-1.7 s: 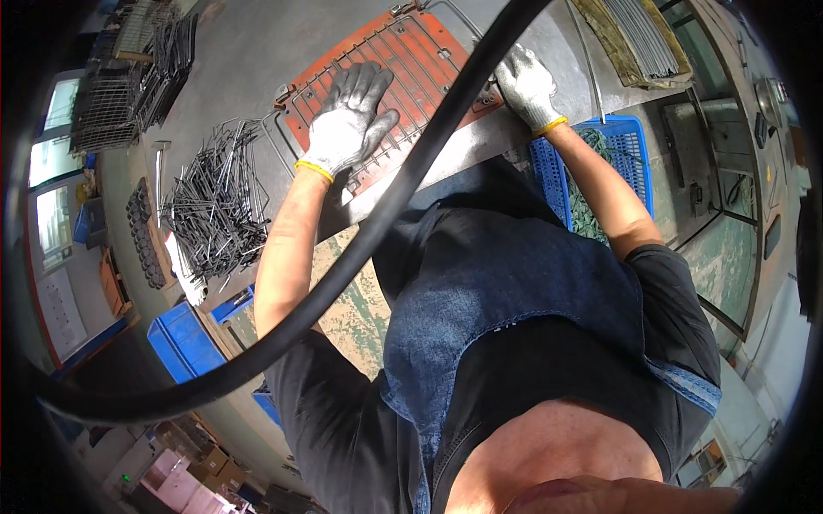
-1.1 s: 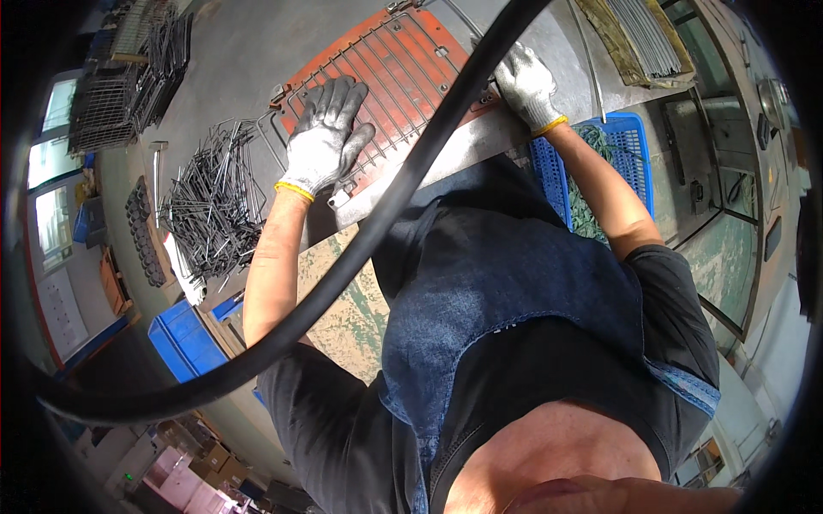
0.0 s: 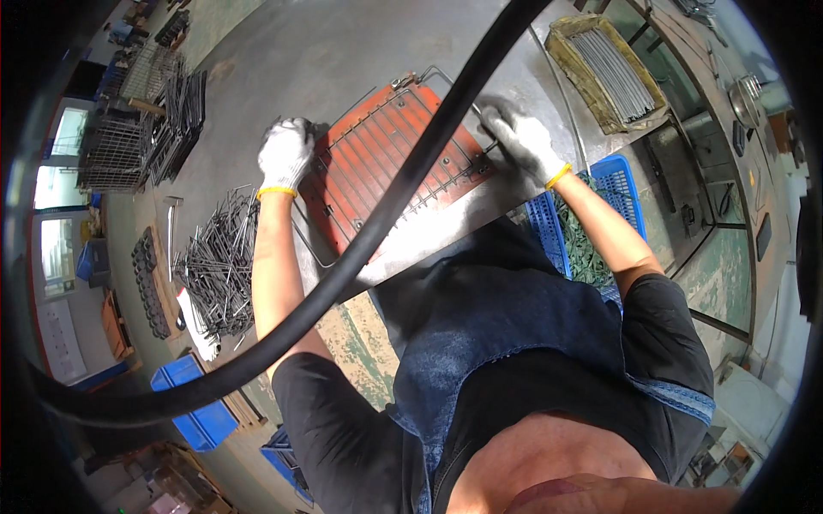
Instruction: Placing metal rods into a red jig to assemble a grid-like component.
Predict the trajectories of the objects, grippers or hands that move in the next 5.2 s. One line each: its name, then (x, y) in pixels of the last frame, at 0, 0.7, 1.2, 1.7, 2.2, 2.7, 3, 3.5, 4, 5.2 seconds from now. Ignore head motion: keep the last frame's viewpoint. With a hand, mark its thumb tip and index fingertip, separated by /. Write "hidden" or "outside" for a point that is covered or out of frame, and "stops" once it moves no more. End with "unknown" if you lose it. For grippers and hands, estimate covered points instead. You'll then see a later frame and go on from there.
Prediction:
bent metal rod: hidden hidden hidden (365, 118) (431, 118) (433, 121) hidden hidden hidden hidden
bent metal rod: hidden hidden hidden hidden hidden hidden hidden hidden (302, 205) (329, 218)
left hand: (309, 135)/(304, 129) (230, 218)/(225, 220) (219, 252)/(222, 258) (388, 147)/(399, 137) (450, 139)/(449, 150) (454, 131)/(437, 109) (446, 136)/(426, 115) (258, 214)/(249, 227) (259, 179)/(276, 175) (342, 197)/(334, 179)
right hand: (491, 123)/(482, 102) (617, 60)/(622, 52) (618, 47)/(625, 36) (445, 183)/(421, 190) (477, 166)/(471, 160) (469, 182)/(476, 152) (472, 160)/(483, 127) (480, 152)/(485, 123) (443, 190)/(431, 177) (365, 249)/(362, 232)

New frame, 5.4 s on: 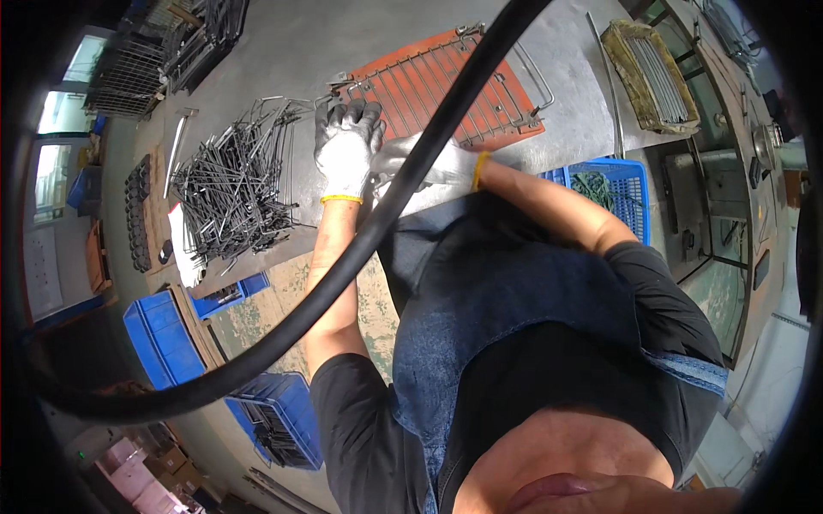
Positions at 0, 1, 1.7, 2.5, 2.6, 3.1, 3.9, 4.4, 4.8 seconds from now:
red jig with wire grid: (435, 98) (432, 100) outside outside stops
left hand: (376, 127)/(374, 106) (351, 162)/(368, 168) (442, 5)/(439, 18) (426, 101)/(423, 88) (426, 98)/(422, 85) (417, 86)/(413, 76) (426, 88)/(419, 80) (427, 88)/(420, 81) (426, 85)/(425, 76)
right hand: (394, 182)/(378, 167) (544, 140)/(540, 124) (527, 129)/(524, 117) (522, 82)/(525, 84) (521, 79)/(525, 82) (520, 78)/(522, 77) (520, 80)/(516, 75) (519, 80)/(516, 74) (520, 71)/(523, 71)

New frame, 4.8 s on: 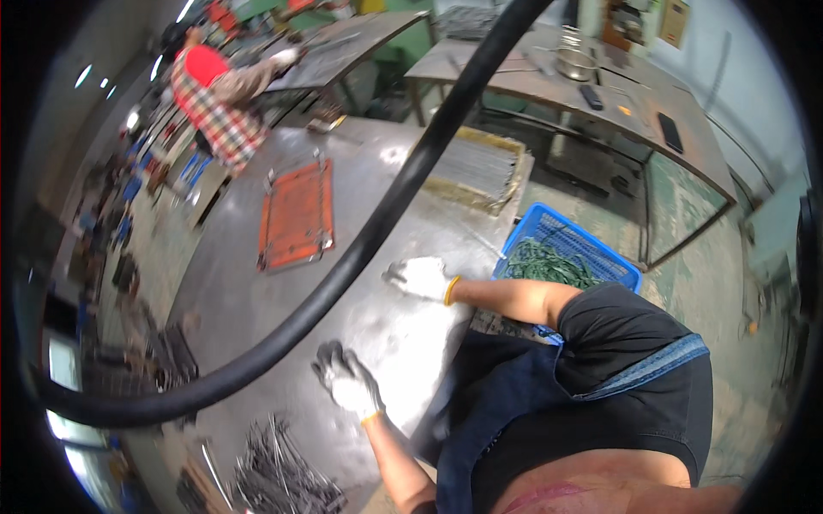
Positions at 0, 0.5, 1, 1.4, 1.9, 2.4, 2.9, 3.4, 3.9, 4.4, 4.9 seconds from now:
left hand: (346, 356)/(341, 348) (349, 356)/(340, 348) (346, 353)/(337, 344) (347, 352)/(338, 344) (347, 351)/(338, 343) (348, 350)/(338, 341) (347, 350)/(339, 343) (346, 352)/(338, 344) (346, 352)/(339, 343) (345, 352)/(337, 344) (327, 356)/(316, 349)

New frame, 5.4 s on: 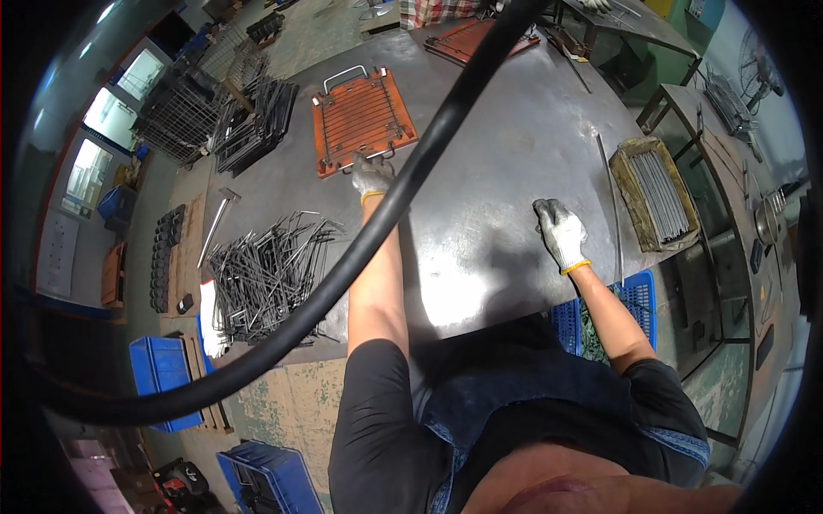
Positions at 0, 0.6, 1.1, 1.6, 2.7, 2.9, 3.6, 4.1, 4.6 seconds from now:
red jig with wire grid: (360, 121) (428, 155) (461, 240) (461, 245) (462, 246) (465, 248) (456, 246) (461, 246) (454, 244)
bundle of straight metal rods: hidden hidden hidden hidden hidden hidden (636, 175) (663, 186) (656, 196)
left hand: (348, 154)/(363, 143) (403, 202)/(419, 200) (380, 273)/(392, 273) (371, 268)/(382, 269) (361, 273)/(367, 264) (363, 275)/(372, 267) (361, 273)/(365, 265) (363, 266)/(380, 269) (354, 264)/(371, 268)
right hand: (538, 206)/(541, 211) (544, 200)/(541, 197) (561, 213)/(558, 208) (561, 238)/(554, 235) (584, 217)/(582, 201) (638, 183)/(646, 178) (643, 184)/(645, 182) (661, 183)/(662, 183) (666, 177)/(663, 175)

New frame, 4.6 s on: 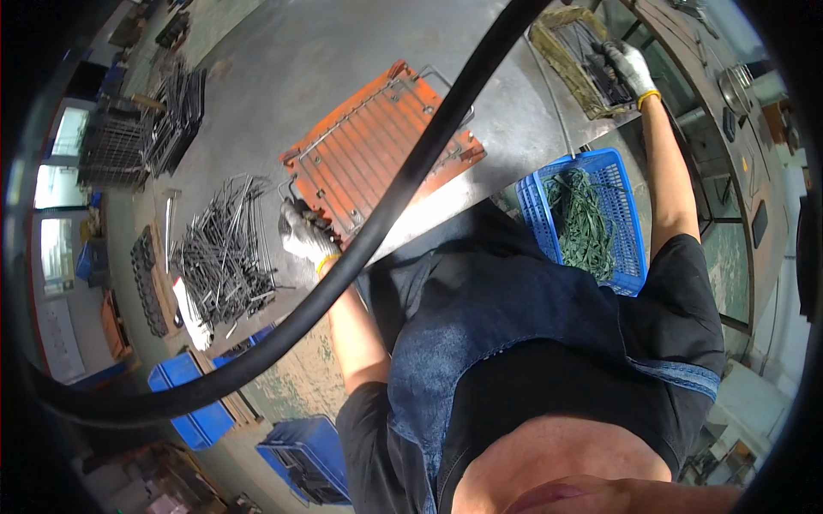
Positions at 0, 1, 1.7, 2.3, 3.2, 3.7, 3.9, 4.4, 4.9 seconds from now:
bundle of straight metal rods: (601, 66) (440, 143) (404, 152) (407, 151) (441, 153) (454, 142) (454, 145) (458, 140) (461, 140)
left hand: (287, 205)/(304, 203) (442, 187)/(430, 169) (408, 195)/(395, 171) (408, 195)/(396, 173) (442, 197)/(432, 175) (455, 200)/(446, 174) (455, 202)/(447, 177) (466, 192)/(460, 170) (466, 195)/(460, 171)
right hand: (607, 44)/(604, 44) (455, 169)/(447, 159) (428, 161)/(423, 157) (431, 153)/(424, 146) (446, 162)/(435, 146) (464, 159)/(453, 148) (467, 154)/(457, 146) (474, 150)/(466, 145) (476, 153)/(473, 150)

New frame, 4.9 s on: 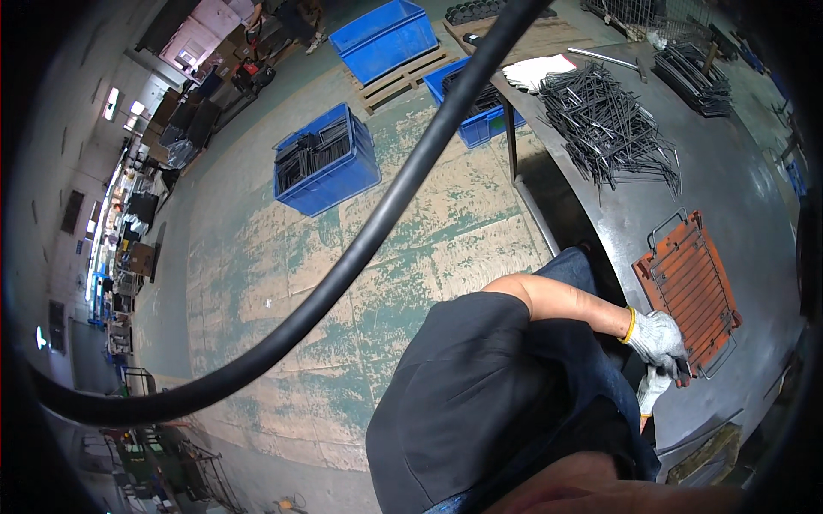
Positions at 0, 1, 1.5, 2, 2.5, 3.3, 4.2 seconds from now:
bundle of straight metal rods: (678, 364) (708, 314) (705, 313) (693, 317) (689, 330) (696, 304) (690, 299)
left hand: (665, 375)/(677, 369) (706, 317)/(699, 328) (711, 320)/(702, 322) (705, 333)/(718, 325) (702, 340)/(720, 334) (691, 320)/(706, 321) (689, 325)/(710, 320)
right hand: (650, 369)/(653, 367) (678, 336)/(672, 323) (667, 326)/(667, 313) (679, 328)/(673, 316) (712, 386)/(715, 383) (700, 361)/(710, 360) (705, 361)/(710, 362)

